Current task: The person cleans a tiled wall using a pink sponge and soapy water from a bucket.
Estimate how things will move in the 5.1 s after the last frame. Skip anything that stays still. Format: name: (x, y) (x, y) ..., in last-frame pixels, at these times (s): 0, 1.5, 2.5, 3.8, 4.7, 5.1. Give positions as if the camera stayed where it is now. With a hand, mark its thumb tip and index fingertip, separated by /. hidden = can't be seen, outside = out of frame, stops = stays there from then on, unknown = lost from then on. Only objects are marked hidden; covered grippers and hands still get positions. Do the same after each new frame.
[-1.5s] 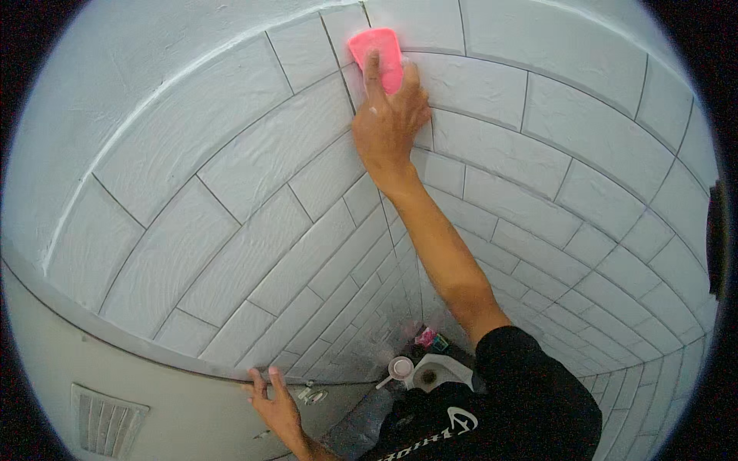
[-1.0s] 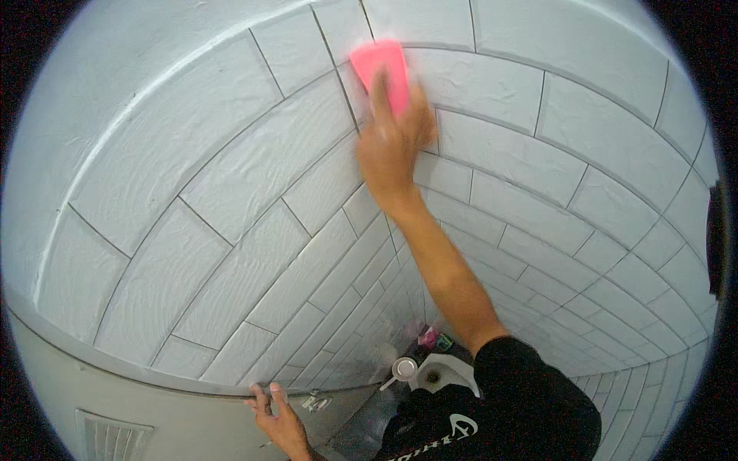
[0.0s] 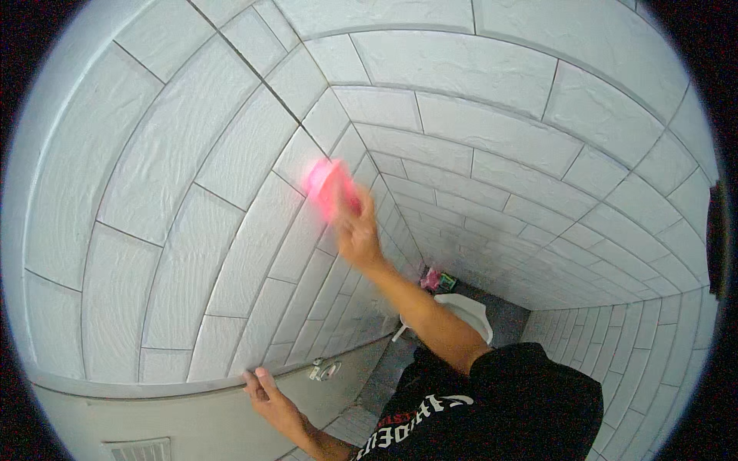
pink scrub brush: (332, 189) (308, 291) (308, 301) (386, 171) outside outside
left hand: (261, 368)/(247, 370) (257, 369)/(248, 369) (248, 391)/(251, 369) (272, 359)/(249, 365) (285, 349)/(249, 368) (282, 348)/(248, 368)
right hand: (338, 218)/(334, 191) (323, 304)/(310, 290) (316, 322)/(305, 310) (379, 194)/(384, 169) outside outside

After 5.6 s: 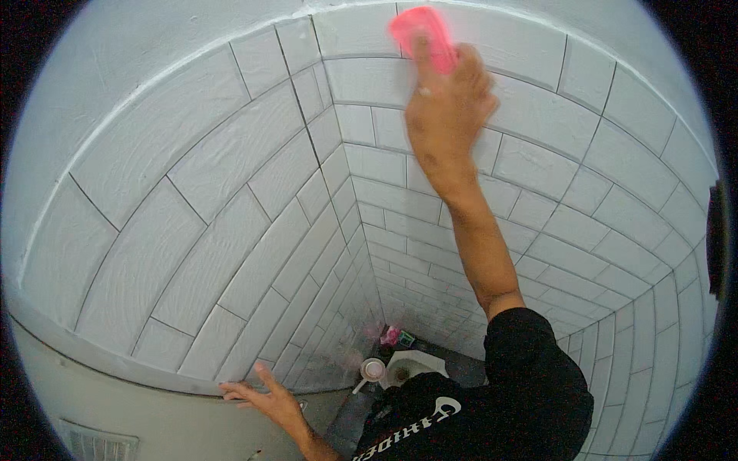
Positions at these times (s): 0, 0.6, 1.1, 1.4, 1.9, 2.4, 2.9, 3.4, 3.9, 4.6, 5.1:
pink scrub brush: (424, 38) (344, 31) (347, 145) (346, 133) (369, 227) (304, 335) (281, 368) (318, 310) (388, 366) (445, 409) (445, 383)
left hand: (262, 363)/(222, 384) (262, 363)/(222, 381) (258, 370)/(221, 383) (255, 368)/(220, 380) (254, 374)/(229, 380) (242, 370)/(214, 386) (243, 374)/(220, 380) (314, 412)/(279, 380) (351, 351)/(340, 339) (383, 389)/(375, 384) (387, 401)/(384, 395)
right hand: (435, 83)/(429, 37) (345, 63)/(346, 26) (343, 175)/(347, 144) (344, 160)/(350, 128) (365, 246)/(372, 226) (311, 342)/(311, 325) (289, 374)/(285, 364) (320, 330)/(319, 310) (391, 362)/(395, 356) (437, 413)/(445, 409) (447, 389)/(451, 383)

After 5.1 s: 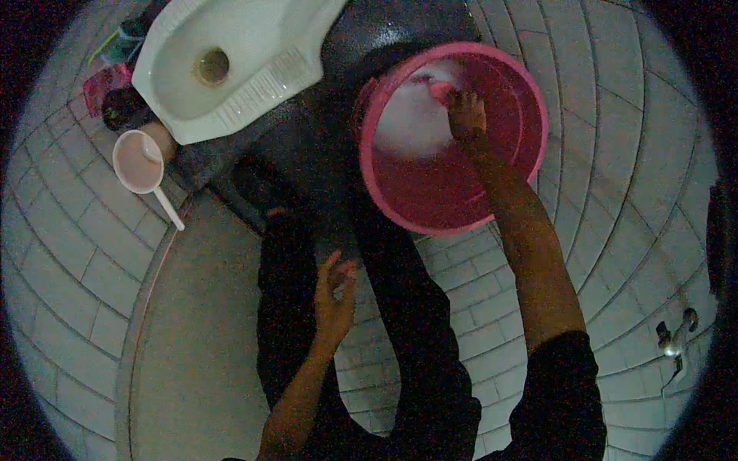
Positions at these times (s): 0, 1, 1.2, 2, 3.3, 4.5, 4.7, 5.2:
left hand: (355, 275)/(337, 254) (304, 242)/(301, 232) (309, 243)/(306, 233) (314, 252)/(312, 242) unknown
right hand: (454, 106)/(456, 91) (369, 154)/(370, 151) (407, 155)/(408, 154) (372, 128)/(373, 128) unknown

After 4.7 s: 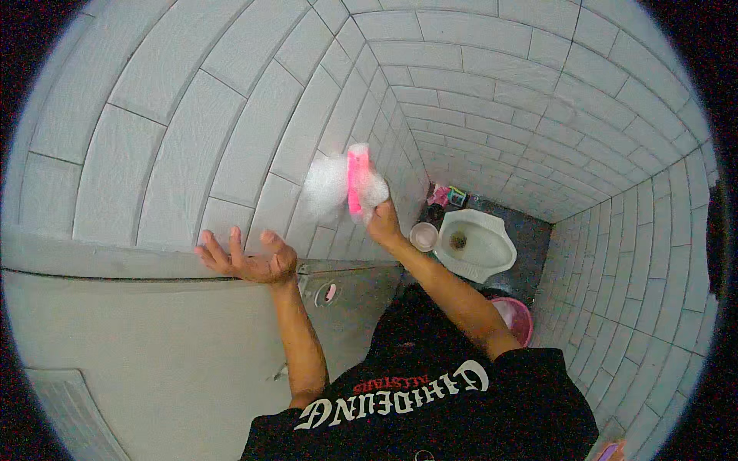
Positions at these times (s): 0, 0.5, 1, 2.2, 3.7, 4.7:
pink scrub brush: (360, 181) (358, 137) (322, 226) (318, 220) (361, 142) (367, 96)
left hand: (262, 232)/(233, 227) (277, 254)/(244, 231) (281, 271)/(247, 230) (286, 284)/(251, 234) unknown
right hand: (361, 206)/(366, 178) (357, 162)/(367, 141) (330, 246)/(327, 223) (331, 240)/(320, 218) (365, 172)/(366, 144) (375, 120)/(375, 95)

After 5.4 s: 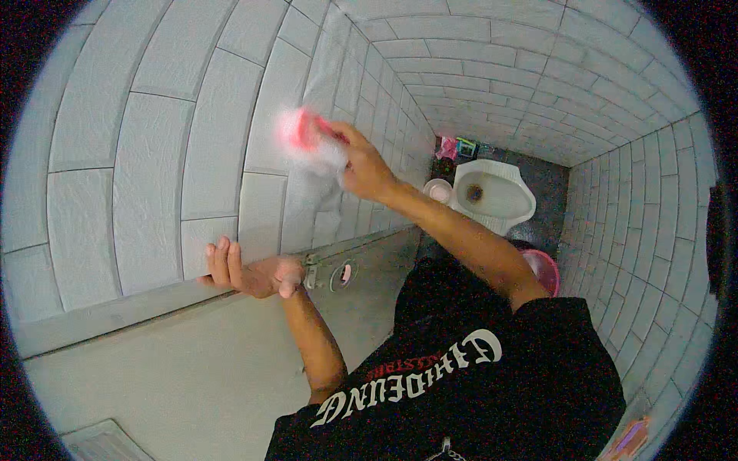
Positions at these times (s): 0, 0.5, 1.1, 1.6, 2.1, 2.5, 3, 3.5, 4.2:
pink scrub brush: (306, 131) (326, 132) (351, 137) (346, 198) (344, 148) (344, 205) (348, 103) (354, 120) (349, 88)
right hand: (328, 162)/(317, 136) (350, 165)/(334, 134) (371, 163)/(361, 140) (372, 218)/(354, 201) (364, 168)/(350, 145) (365, 216)/(349, 200) (368, 128)/(354, 103) (363, 126)/(351, 115) (351, 90)/(352, 92)

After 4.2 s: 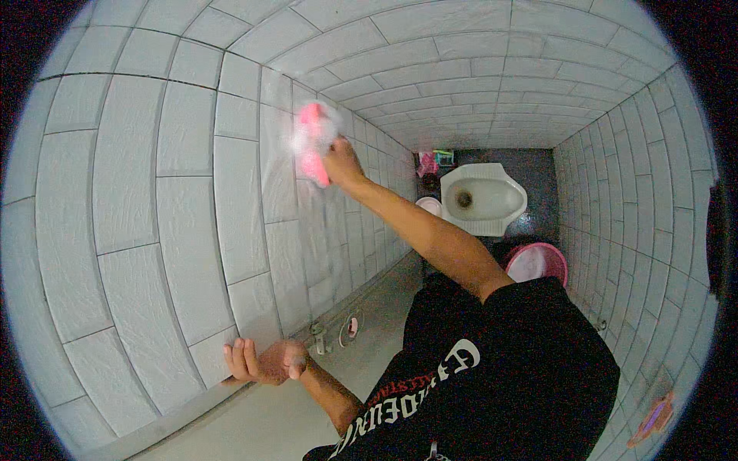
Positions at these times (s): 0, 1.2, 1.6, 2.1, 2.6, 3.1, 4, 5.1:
pink scrub brush: (314, 143) (308, 125) (350, 171) (380, 196) (369, 158) (388, 255) (339, 127) (286, 129)
right hand: (316, 146)/(318, 145) (328, 117)/(310, 118) (362, 162)/(340, 159) (381, 199)/(377, 196) (360, 184)/(373, 157) (374, 257)/(376, 253) (339, 137)/(345, 125) (281, 125)/(277, 118)

